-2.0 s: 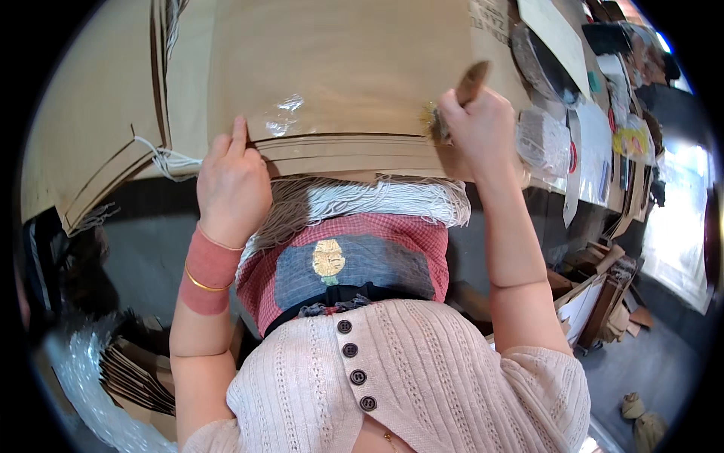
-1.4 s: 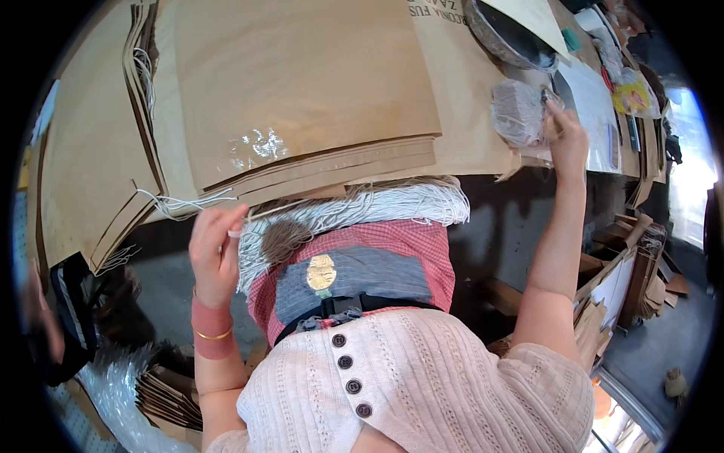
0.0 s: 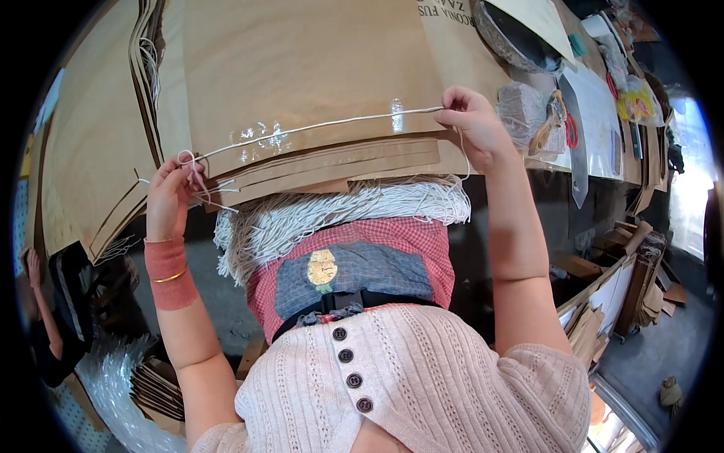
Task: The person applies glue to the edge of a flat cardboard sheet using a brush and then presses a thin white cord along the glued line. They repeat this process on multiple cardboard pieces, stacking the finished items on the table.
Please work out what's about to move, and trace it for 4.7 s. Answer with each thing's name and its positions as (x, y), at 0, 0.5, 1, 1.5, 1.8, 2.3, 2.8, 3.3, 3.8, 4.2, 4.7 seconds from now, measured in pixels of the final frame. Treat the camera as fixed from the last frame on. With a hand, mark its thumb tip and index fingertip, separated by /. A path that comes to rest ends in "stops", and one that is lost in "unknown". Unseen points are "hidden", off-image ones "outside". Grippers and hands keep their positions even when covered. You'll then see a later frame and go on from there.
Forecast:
wooden-handled glue brush: (550, 120) (550, 120) (550, 120) (550, 120) (550, 120) (550, 120) (550, 120) (526, 116) (578, 69) (564, 53) (556, 47)
flat brown paper bag: (311, 68) (311, 68) (296, 57) (293, 63) (303, 44) (241, 13) (77, 131) (95, 105) stops
thin white cord: (322, 123) (320, 129) (374, 117) (432, 110) (432, 110) (409, 118) (147, 160) hidden hidden hidden hidden
left hand: (182, 166)/(189, 154) (236, 176)/(241, 146) (232, 151)/(230, 146) (309, 173)/(281, 116) (246, 161)/(210, 131) (186, 179)/(188, 193) (68, 242)/(71, 246) (182, 179)/(162, 160) (242, 167)/(231, 149) (277, 239)/(276, 237) (267, 247)/(266, 248)
right hand: (434, 115)/(445, 111) (415, 123)/(411, 117) (407, 106)/(414, 111) (317, 149)/(325, 100) (422, 121)/(451, 95) (418, 118)/(419, 93) (163, 154)/(155, 129) (521, 115)/(512, 99) (571, 65)/(572, 70) (563, 44)/(564, 58) (571, 37)/(569, 41)

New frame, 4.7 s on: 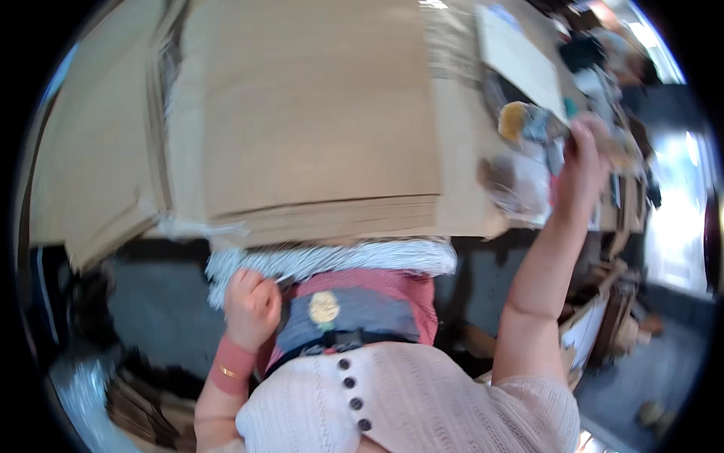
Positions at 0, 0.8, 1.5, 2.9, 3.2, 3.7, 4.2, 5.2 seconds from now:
wooden-handled glue brush: (560, 130) (279, 190) (549, 160) (536, 194) stops
flat brown paper bag: (319, 102) (319, 102) (319, 102) (319, 102) (319, 102) (319, 102) (321, 100) (330, 83)
thin white cord: hidden hidden hidden (326, 169) (337, 173) (343, 176) (327, 179) (408, 221)
left hand: (273, 287)/(272, 289) (255, 238)/(249, 235) (244, 262)/(242, 260) (185, 191)/(186, 195) (191, 204)/(186, 174) (239, 209)/(253, 185) (257, 225)/(251, 187) (247, 192)/(215, 162)
right hand: (575, 122)/(572, 125) (294, 192)/(290, 178) (559, 168)/(556, 155) (435, 174)/(438, 173) (439, 184)/(456, 181) (431, 188)/(443, 184) (418, 172)/(417, 172) (429, 170)/(448, 157)

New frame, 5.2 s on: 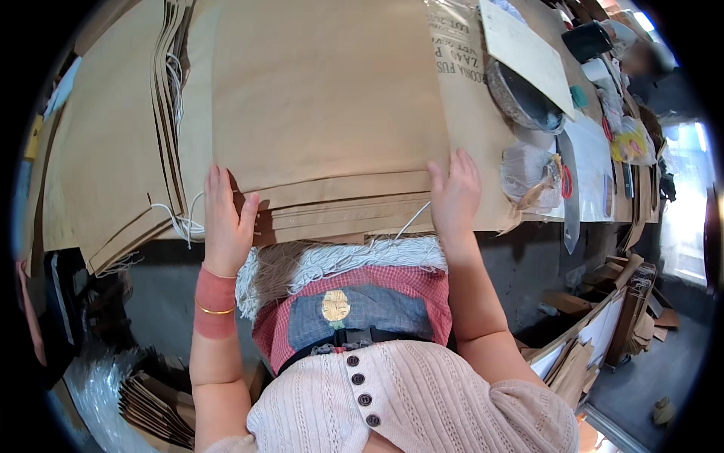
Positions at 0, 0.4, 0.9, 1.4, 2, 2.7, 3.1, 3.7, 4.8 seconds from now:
wooden-handled glue brush: (541, 185) (541, 185) (541, 185) (541, 185) (583, 148) (570, 107) (396, 188) (273, 199) (541, 178)
flat brown paper bag: (328, 85) (319, 49) (105, 123) (113, 127) stops
thin white cord: (414, 217) (461, 211) (226, 183) (169, 214) hidden hidden hidden hidden hidden
left hand: (252, 196)/(221, 167) (239, 185)/(237, 188) (89, 248)/(98, 255) (164, 238)/(147, 230) (298, 283)/(301, 277) (285, 296)/(284, 295) (262, 303)/(263, 304) (254, 239)/(250, 234) (251, 360)/(251, 363)
right hand: (433, 166)/(452, 152) (460, 182)/(454, 159) (226, 159)/(219, 135) (348, 270)/(336, 258) (577, 142)/(580, 145) (567, 100)/(569, 111) (413, 194)/(412, 168) (272, 201)/(271, 190) (503, 200)/(500, 180)

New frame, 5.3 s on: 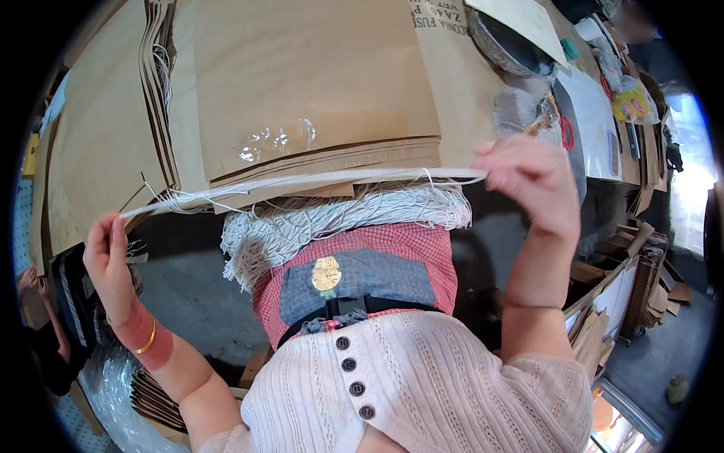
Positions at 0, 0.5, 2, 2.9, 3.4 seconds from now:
flat brown paper bag: (315, 74) (315, 74) (284, 65) (285, 30) (285, 30)
thin white cord: (311, 177) (316, 130) (234, 212) (422, 115) (422, 115)
left hand: (118, 223)/(120, 220) (191, 172)/(189, 175) (236, 156)/(231, 157) (231, 159)/(206, 137) (251, 155)/(215, 134)
right hand: (487, 179)/(479, 168) (422, 121)/(425, 118) (401, 108)/(406, 114) (417, 122)/(439, 105) (422, 119)/(434, 108)

